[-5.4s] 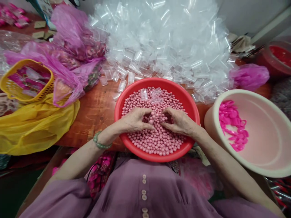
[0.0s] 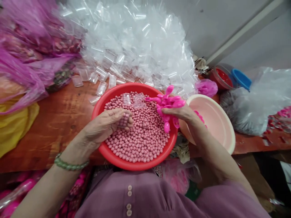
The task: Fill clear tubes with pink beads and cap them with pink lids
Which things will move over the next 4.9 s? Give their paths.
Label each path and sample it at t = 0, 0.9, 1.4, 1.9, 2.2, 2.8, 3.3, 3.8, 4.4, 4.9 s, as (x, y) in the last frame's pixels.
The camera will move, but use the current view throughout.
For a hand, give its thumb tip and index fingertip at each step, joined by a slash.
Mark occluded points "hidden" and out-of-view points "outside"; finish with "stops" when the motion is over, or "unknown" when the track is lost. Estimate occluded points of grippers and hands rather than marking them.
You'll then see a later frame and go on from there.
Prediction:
clear tube of pink beads: (124, 120) (126, 114) (127, 112) (123, 112) (120, 115) (118, 115) (117, 115) (115, 120) (111, 119) (115, 120)
large handful of pink lids: (167, 104) (150, 110) stops
small handful of pink lids: hidden (197, 116) (189, 116) (201, 111) (158, 113) (152, 112) hidden hidden hidden hidden
pink plastic lid: hidden hidden hidden hidden hidden (135, 113) (134, 110) (122, 111) (117, 112) (117, 110)
right hand: (162, 110)/(160, 102) (198, 107)/(193, 106) (184, 120)/(182, 119) (189, 115)/(183, 116) (160, 109)/(156, 110) (143, 124)/(133, 120) (133, 113)/(133, 104) (124, 114)/(120, 109) (121, 119)/(117, 108) (125, 112)/(119, 107)

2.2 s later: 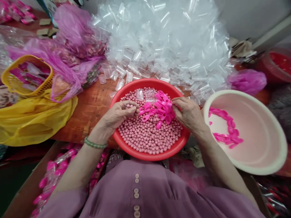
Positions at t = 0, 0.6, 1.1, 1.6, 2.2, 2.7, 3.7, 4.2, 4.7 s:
clear tube of pink beads: (130, 108) (129, 108) (128, 108) (125, 112) (122, 111) (126, 112) (120, 109) (125, 111) hidden
small handful of pink lids: (169, 108) (160, 107) hidden hidden hidden hidden hidden hidden hidden
pink plastic lid: hidden (146, 107) (143, 104) (132, 105) (128, 105) (128, 103) (127, 105) (134, 106) (130, 105)
left hand: (139, 109)/(139, 107) (137, 111)/(138, 107) (136, 113)/(137, 107) (134, 119)/(139, 116) (131, 109)/(136, 112) (131, 103)/(136, 108) (130, 114)/(136, 110) (129, 98)/(133, 109) unknown
right hand: (172, 106)/(168, 106) (153, 119)/(144, 114) (142, 107)/(143, 99) (134, 108)/(131, 103) (131, 112)/(128, 102) (135, 106)/(130, 101) (133, 107)/(133, 110) (137, 107)/(140, 94) (127, 111)/(129, 100)

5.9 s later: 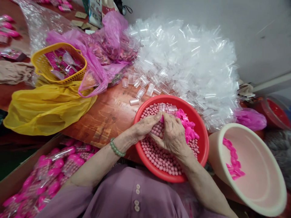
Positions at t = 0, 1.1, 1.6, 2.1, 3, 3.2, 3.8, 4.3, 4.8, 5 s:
clear tube of pink beads: (158, 128) (162, 129) (117, 148) (64, 157) hidden hidden hidden hidden hidden hidden
clear plastic tube: (162, 107) (162, 107) (162, 107) (162, 107) (162, 108) (160, 114) (158, 116) (156, 119) (161, 120) (161, 119)
pink plastic lid: (162, 119) (162, 122) (119, 141) (74, 152) hidden hidden hidden hidden hidden hidden
left hand: (164, 113)/(171, 122) (163, 112)/(168, 123) (121, 133)/(129, 142) (79, 151)/(81, 146) (155, 119)/(155, 119) (159, 133)/(159, 131) (154, 128)/(155, 114) (155, 123)/(154, 111) (165, 123)/(166, 120) (165, 123)/(163, 124)
right hand: (151, 131)/(159, 111) (157, 134)/(163, 115) (175, 124)/(177, 112) (160, 127)/(158, 123) (160, 109)/(160, 103) (159, 112)/(159, 105) (157, 117)/(154, 119) (154, 126)/(148, 119) (163, 127)/(158, 117) (167, 123)/(164, 119)

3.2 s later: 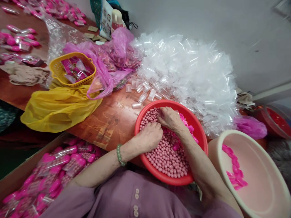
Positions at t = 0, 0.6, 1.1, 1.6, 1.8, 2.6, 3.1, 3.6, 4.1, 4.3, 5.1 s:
clear plastic tube: (160, 117) (158, 120) (156, 122) (161, 122) (160, 122) (160, 120) (155, 117) (155, 118) (154, 116) stops
pink plastic lid: hidden hidden hidden hidden hidden hidden (165, 126) (167, 116) (162, 119) (162, 121) (159, 118)
left hand: (158, 135)/(159, 134) (154, 130)/(155, 118) (155, 125)/(155, 115) (165, 126)/(166, 123) (165, 126)/(162, 126) (166, 125)/(164, 123) (162, 120)/(159, 116) (162, 121)/(160, 118) (162, 118)/(159, 114) (164, 119)/(159, 115) (163, 118)/(160, 119)
right hand: (160, 115)/(159, 109) (157, 120)/(155, 123) (155, 129)/(149, 122) (163, 129)/(158, 120) (166, 125)/(164, 121) (161, 126)/(164, 123) (165, 123)/(168, 123) (167, 123)/(167, 121) (163, 126)/(161, 123) (162, 126)/(160, 123) (160, 120)/(160, 115)

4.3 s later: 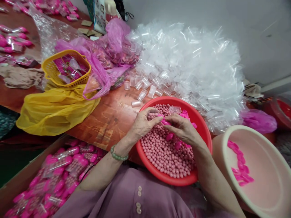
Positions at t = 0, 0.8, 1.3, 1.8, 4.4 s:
clear plastic tube: (154, 116) (152, 117) (156, 121) (157, 120) hidden
left hand: (165, 118)/(160, 114) (164, 116)/(161, 117) (168, 128)/(165, 128) (168, 128)/(169, 122) unknown
right hand: (163, 125)/(161, 121) (160, 120)/(161, 114) (161, 119)/(163, 113) (163, 118)/(162, 112) (175, 112)/(174, 109)

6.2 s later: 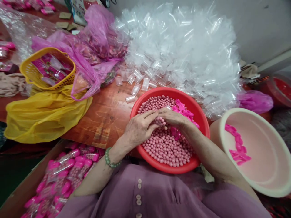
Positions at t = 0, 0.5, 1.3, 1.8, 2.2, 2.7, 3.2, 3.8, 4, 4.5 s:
clear plastic tube: (160, 121) (156, 117) (154, 111) (153, 111) (152, 110) (149, 112) (149, 113) (153, 116) stops
pink plastic lid: hidden hidden hidden (174, 122) (167, 110) (159, 116) (162, 121) (160, 108) stops
left hand: (158, 124)/(161, 113) (160, 122)/(160, 118) (159, 116)/(158, 113) (159, 117)/(158, 110) (162, 118)/(157, 110) (162, 117)/(157, 112) (162, 117)/(155, 115) (163, 123)/(160, 122) (163, 123)/(162, 121) (163, 120)/(162, 119)
right hand: (155, 119)/(158, 122) (159, 109)/(155, 111) (173, 113)/(170, 113) (175, 122)/(173, 125) (174, 115)/(171, 115) (163, 125)/(160, 120) (158, 127)/(160, 119) (161, 109)/(162, 103) (159, 111)/(159, 106) (160, 111)/(160, 106)

